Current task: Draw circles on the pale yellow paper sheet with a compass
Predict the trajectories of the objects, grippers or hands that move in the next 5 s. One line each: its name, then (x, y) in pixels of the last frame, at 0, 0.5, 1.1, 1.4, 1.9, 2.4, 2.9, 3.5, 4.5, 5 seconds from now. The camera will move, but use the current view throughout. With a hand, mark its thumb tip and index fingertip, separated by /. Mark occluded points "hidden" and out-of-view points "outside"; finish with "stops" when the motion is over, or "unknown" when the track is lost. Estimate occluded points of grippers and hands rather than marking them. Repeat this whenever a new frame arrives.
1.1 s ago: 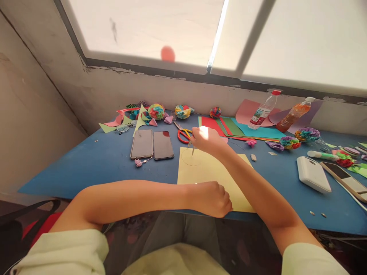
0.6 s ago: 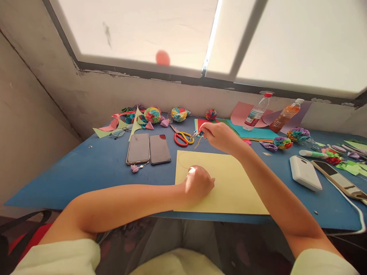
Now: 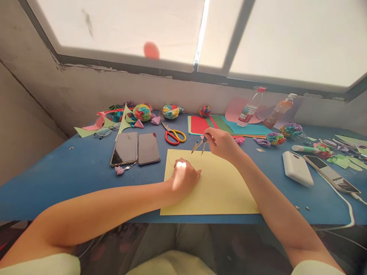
metal drawing compass: (201, 143) (202, 146) (202, 147) (201, 146) (205, 147) (201, 148) (203, 155) (200, 149) (211, 156) (207, 155)
left hand: (197, 171)/(185, 173) (198, 171)/(186, 171) (197, 172)/(187, 170) (198, 171)/(186, 170) (197, 171)/(186, 170) (199, 170)/(185, 170) (196, 172)/(187, 169) (199, 170)/(186, 171) (198, 171)/(191, 172) (200, 178)/(191, 184)
right hand: (208, 137)/(205, 139) (208, 139)/(205, 142) (207, 140)/(203, 143) (206, 138)/(203, 142) (206, 136)/(209, 141) (206, 141)/(203, 145) (207, 143)/(204, 149) (202, 139)/(201, 143) (209, 146)/(223, 156) (201, 139)/(216, 152)

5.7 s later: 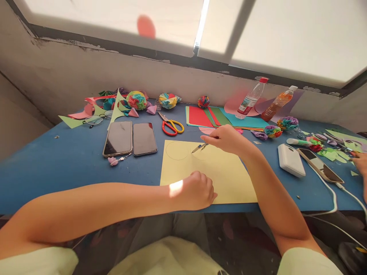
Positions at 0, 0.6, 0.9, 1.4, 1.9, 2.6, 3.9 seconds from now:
metal drawing compass: (201, 147) (212, 142) (206, 136) (217, 131) (223, 136) (224, 138) (236, 141)
left hand: (215, 193)/(201, 190) (215, 192)/(202, 189) (210, 193)/(205, 191) (211, 205)/(225, 193) stops
right hand: (202, 137)/(222, 142) (212, 132)/(224, 139) (211, 129)/(213, 135) (224, 121)/(222, 124) (229, 127)/(228, 131) (228, 129)/(227, 132) (242, 130)/(250, 139)

